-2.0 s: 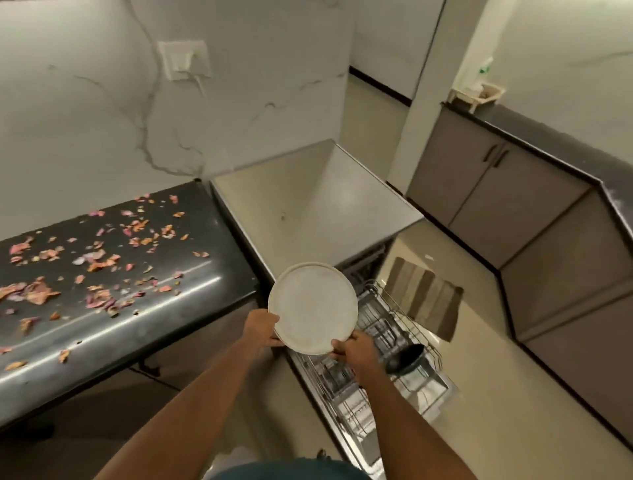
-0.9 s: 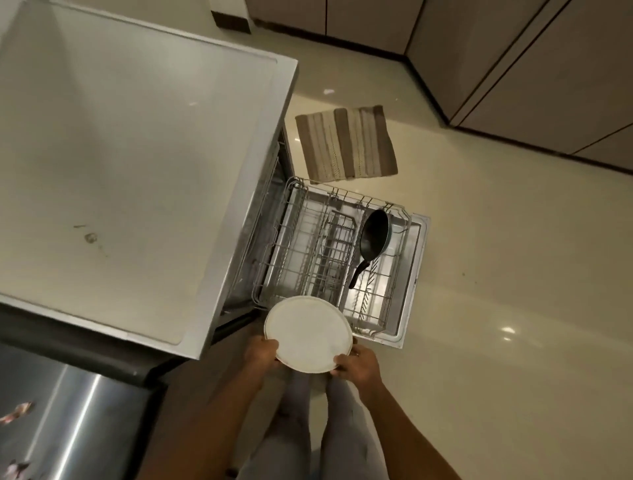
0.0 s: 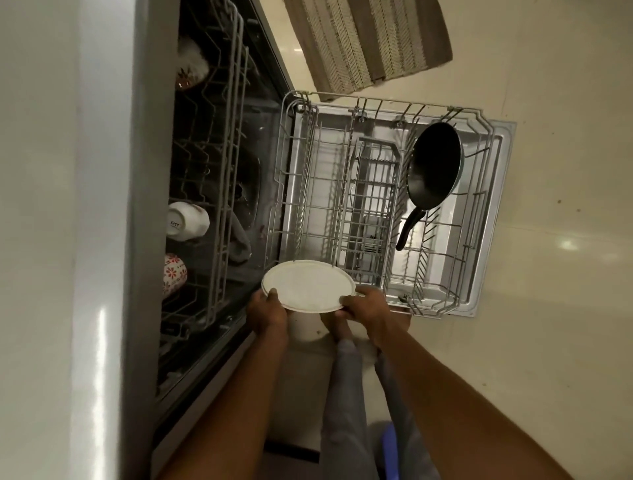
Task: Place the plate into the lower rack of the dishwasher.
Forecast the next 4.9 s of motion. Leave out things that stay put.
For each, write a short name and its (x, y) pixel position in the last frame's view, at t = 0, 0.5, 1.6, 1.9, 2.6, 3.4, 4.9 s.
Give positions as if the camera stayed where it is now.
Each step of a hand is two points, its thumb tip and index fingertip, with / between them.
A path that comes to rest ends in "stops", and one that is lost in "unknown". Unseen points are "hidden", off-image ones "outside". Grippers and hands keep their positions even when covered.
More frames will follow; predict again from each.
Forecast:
clean white plate: (309, 286) (307, 276) (303, 313) stops
left hand: (276, 290)/(273, 293) (286, 287)/(274, 277) (345, 415)/(354, 410) outside outside outside outside
right hand: (340, 305)/(347, 296) (336, 288)/(344, 289) (411, 389)/(400, 375) outside outside outside outside

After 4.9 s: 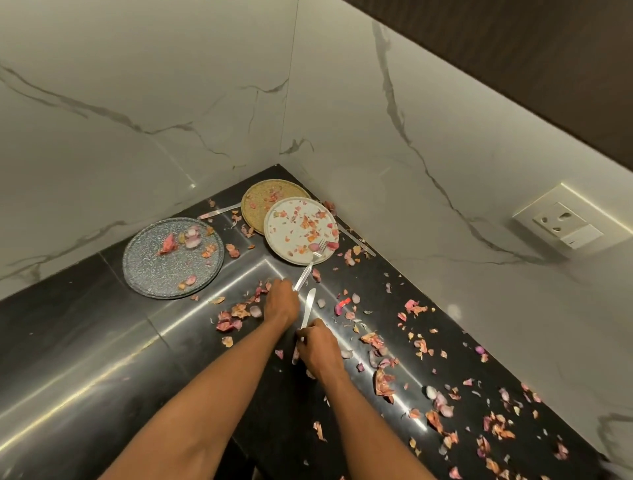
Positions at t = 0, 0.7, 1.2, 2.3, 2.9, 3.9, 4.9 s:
steel fork: (310, 265) (310, 265) (334, 321) outside outside outside outside
left hand: (289, 294)/(293, 296) (296, 294)/(292, 295) (318, 355)/(321, 360) outside outside outside outside
right hand: (300, 338)/(297, 332) (314, 339)/(305, 331) (315, 339)/(312, 351) outside outside outside outside

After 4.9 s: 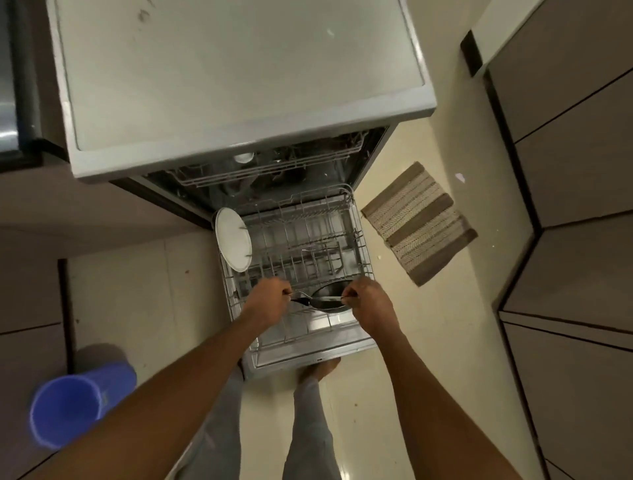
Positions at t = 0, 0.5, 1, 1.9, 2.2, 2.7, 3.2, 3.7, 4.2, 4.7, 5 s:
steel fork: (321, 298) (317, 272) (318, 248) (316, 250) (318, 251) (320, 250) hidden hidden hidden hidden hidden
left hand: (284, 296)/(290, 298) (294, 274)/(297, 277) (297, 259)/(298, 260) (295, 261)/(297, 262) (295, 264)/(298, 265) (283, 283)/(285, 281) (248, 310)/(250, 314) (148, 362)/(161, 358) outside/(4, 429) outside outside
right hand: (346, 299)/(345, 298) (345, 281)/(341, 273) (342, 265)/(335, 255) (341, 261)/(334, 248) (342, 267)/(337, 252) (329, 276)/(324, 262) (302, 303)/(298, 297) (235, 359)/(234, 357) (88, 429)/(100, 417) outside outside

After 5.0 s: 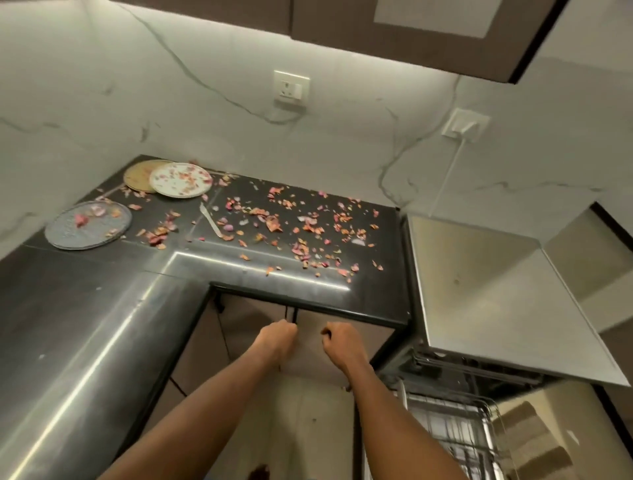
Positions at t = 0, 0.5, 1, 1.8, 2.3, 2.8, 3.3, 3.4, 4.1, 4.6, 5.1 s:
steel table knife: (211, 220) (211, 220) (211, 220) (203, 219) (197, 221) (203, 218) (206, 216) (204, 217) (217, 233) (253, 261) (292, 277)
left hand: (287, 339)/(289, 335) (228, 292)/(231, 300) (205, 249)/(211, 253) (190, 256)/(196, 258) (191, 254)/(198, 256) (191, 252)/(195, 255) (192, 249)/(196, 252) (189, 245)/(193, 248) (199, 235)/(201, 233) (233, 273)/(230, 270) (274, 273)/(274, 273)
right hand: (326, 334)/(320, 334) (257, 286)/(251, 287) (227, 232)/(226, 236) (216, 228)/(220, 224) (216, 228)/(221, 223) (216, 227)/(217, 225) (213, 228)/(217, 227) (214, 228)/(217, 227) (237, 233)/(232, 232) (270, 261)/(268, 263) (312, 281)/(311, 284)

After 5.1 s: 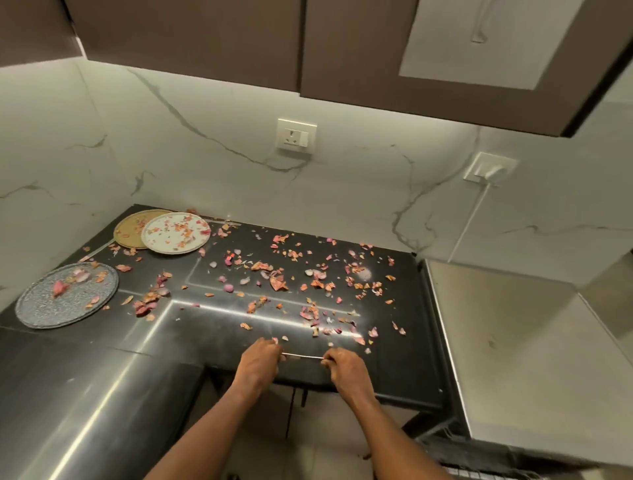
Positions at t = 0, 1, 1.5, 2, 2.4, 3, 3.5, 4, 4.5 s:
steel table knife: (302, 356) outside outside outside outside outside outside outside outside
left hand: (280, 354)/(280, 353) outside outside outside outside outside outside outside outside
right hand: (326, 361)/(325, 364) outside outside outside outside outside outside outside outside

